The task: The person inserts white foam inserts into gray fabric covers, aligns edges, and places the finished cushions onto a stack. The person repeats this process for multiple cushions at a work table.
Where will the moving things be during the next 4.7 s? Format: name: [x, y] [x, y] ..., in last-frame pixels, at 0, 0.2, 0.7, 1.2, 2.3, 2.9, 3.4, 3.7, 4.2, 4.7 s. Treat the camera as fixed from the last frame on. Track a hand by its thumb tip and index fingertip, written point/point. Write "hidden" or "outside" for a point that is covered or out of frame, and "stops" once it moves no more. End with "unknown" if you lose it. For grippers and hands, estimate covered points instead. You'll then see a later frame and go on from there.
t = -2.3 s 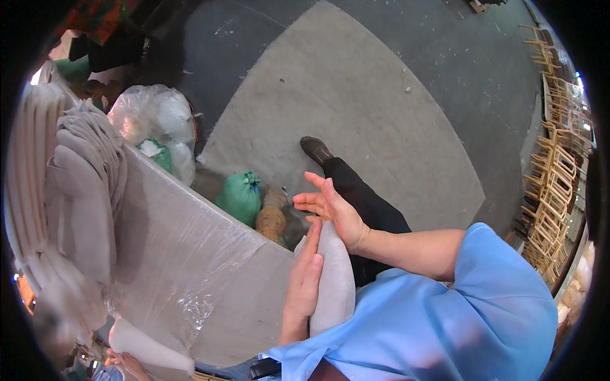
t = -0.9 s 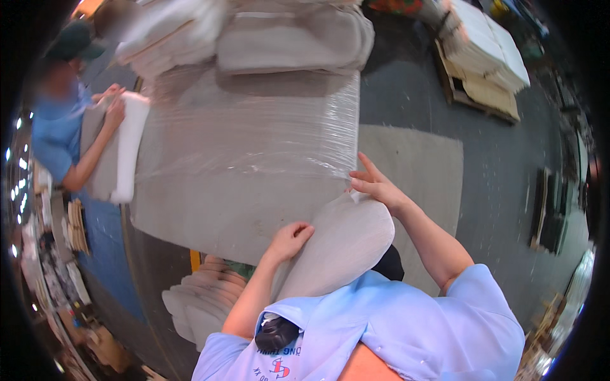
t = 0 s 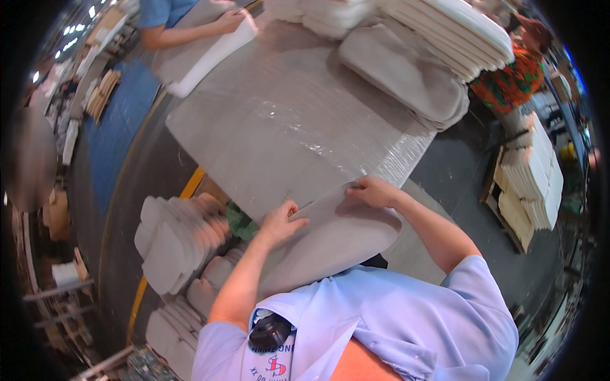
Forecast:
gray fabric-covered foam cushion: [326, 240] [323, 241] [331, 234] [327, 233] [321, 235] [325, 158] [302, 244] [315, 236] [330, 239] [325, 234]
left hand: [304, 219]/[296, 215] [288, 225]/[283, 230] [290, 210]/[287, 218] [292, 213]/[288, 220] [268, 233]/[258, 231] [271, 235]/[269, 216] [237, 215]/[276, 213] [295, 227]/[294, 224] [300, 214]/[296, 214] [304, 209]/[299, 211]
right hand: [347, 194]/[351, 194] [343, 181]/[346, 185] [342, 174]/[349, 179] [339, 172]/[346, 177] [363, 174]/[365, 161] [421, 134]/[408, 104] [353, 258]/[328, 232] [339, 255]/[306, 251] [320, 226]/[309, 207] [328, 194]/[328, 193]

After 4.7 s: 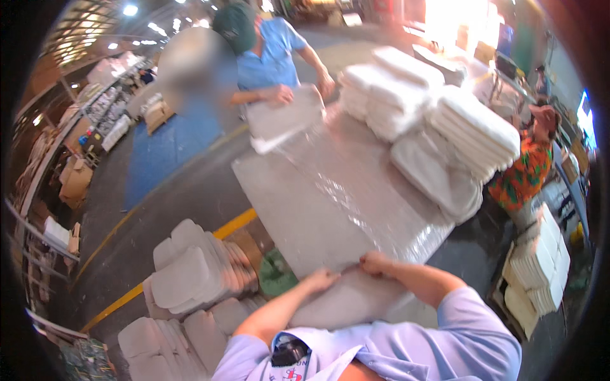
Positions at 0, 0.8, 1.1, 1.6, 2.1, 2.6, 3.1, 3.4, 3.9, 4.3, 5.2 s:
gray fabric-covered foam cushion: [351, 300] [358, 304] [359, 303] [359, 302] [357, 298] [359, 302] [360, 303] [359, 305] [360, 307] [356, 305] [341, 261]
left hand: [340, 273]/[333, 276] [338, 268]/[331, 273] [327, 279]/[318, 282] [324, 274]/[317, 279] [302, 316]/[289, 305] [317, 319]/[286, 312] [313, 312]/[291, 308] [312, 306]/[292, 311] [305, 299]/[297, 316] [291, 265]/[295, 283] [300, 184]/[319, 181]
right hand: [361, 267]/[361, 267] [361, 264]/[363, 263] [374, 268]/[375, 266] [372, 263]/[372, 261] [410, 273]/[422, 258] [397, 290]/[421, 272] [391, 284]/[421, 276] [394, 280]/[417, 277] [398, 270]/[413, 278] [416, 269]/[417, 278] [372, 238]/[368, 240]

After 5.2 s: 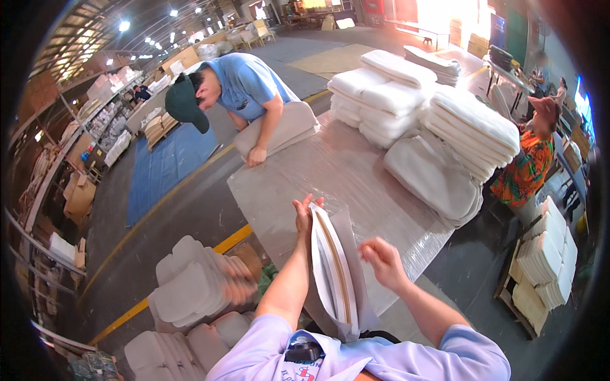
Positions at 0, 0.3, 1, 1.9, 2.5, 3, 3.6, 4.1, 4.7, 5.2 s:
gray fabric-covered foam cushion: [335, 271] [351, 263] [351, 263] [340, 267] [349, 270] [351, 257] [345, 259] [348, 257] [347, 245] [347, 237]
left hand: [289, 196]/[310, 190] [300, 193]/[311, 187] [306, 201]/[318, 195] [333, 180]/[355, 181] [329, 227]/[347, 227] [332, 209]/[346, 219] [306, 185]/[323, 182] [320, 178]/[329, 178] [307, 177]/[321, 178] [337, 154]/[364, 156]
right hand: [363, 250]/[360, 251] [323, 198]/[319, 195] [329, 206]/[323, 204] [331, 220]/[331, 219] [331, 217]/[331, 219] [341, 215]/[339, 220] [355, 158]/[340, 164] [337, 164]/[327, 166] [336, 186]/[329, 184] [333, 200]/[335, 201]

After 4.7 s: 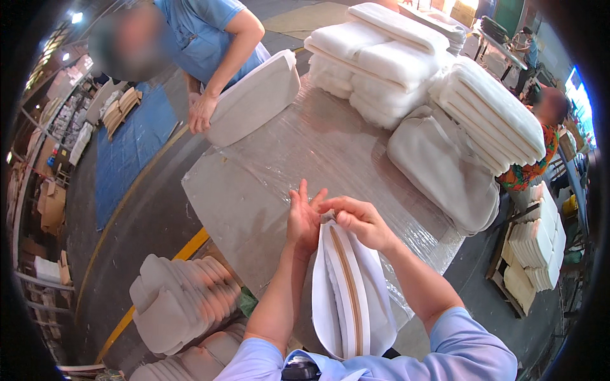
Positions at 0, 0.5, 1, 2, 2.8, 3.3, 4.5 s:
gray fabric-covered foam cushion: [350, 291] [355, 298] [352, 308] [351, 288] [350, 292] [352, 298] [361, 282]
left hand: [285, 188]/[304, 180] [343, 176]/[375, 163] [383, 217]/[386, 198] [317, 190]/[322, 181] [297, 156]/[318, 145] [310, 170]/[348, 157] [329, 194]/[327, 182]
right hand: [335, 215]/[321, 205] [329, 232]/[331, 230] [345, 242]/[341, 244] [332, 167]/[314, 161] [328, 225]/[326, 221] [338, 229]/[336, 232] [339, 163]/[320, 152]

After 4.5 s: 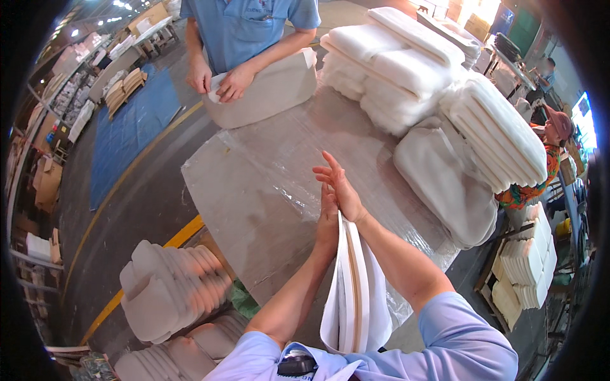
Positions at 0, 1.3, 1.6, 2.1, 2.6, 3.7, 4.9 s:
gray fabric-covered foam cushion: [355, 286] [341, 320] [343, 334] [343, 346] [339, 345] [341, 341] [335, 348]
left hand: [329, 196]/[326, 183] [237, 317]/[256, 316] [250, 339]/[267, 345] [286, 346]/[286, 342] [327, 319]/[319, 317] [325, 315]/[313, 317] [318, 320]/[310, 318]
right hand: [342, 166]/[323, 152] [432, 272]/[406, 278] [420, 305]/[405, 302] [384, 311]/[390, 306] [383, 305]/[381, 302] [371, 283]/[368, 291] [341, 314]/[339, 314]

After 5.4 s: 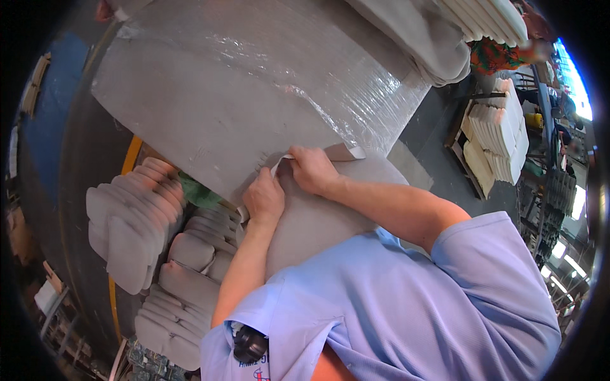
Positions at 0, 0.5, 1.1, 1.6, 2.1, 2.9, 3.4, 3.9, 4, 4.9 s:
gray fabric-covered foam cushion: [319, 211] [317, 201] [309, 197] [322, 163] [316, 210] [321, 192] [313, 197] [319, 192] [320, 196] [329, 208]
left hand: [275, 171]/[270, 175] [262, 192]/[251, 196] [230, 207]/[220, 207] [221, 220]/[221, 203] [201, 210]/[248, 205] [283, 171]/[275, 171] [270, 172]/[264, 170] [256, 173]/[245, 165] [236, 198]/[224, 186] [271, 234]/[240, 234]
right hand: [291, 160]/[292, 160] [314, 145]/[318, 143] [368, 99]/[368, 96] [435, 128]/[420, 104] [389, 231]/[381, 180] [315, 161]/[301, 142] [304, 148]/[307, 142] [314, 121]/[314, 108] [349, 118]/[349, 99] [364, 159]/[388, 143]

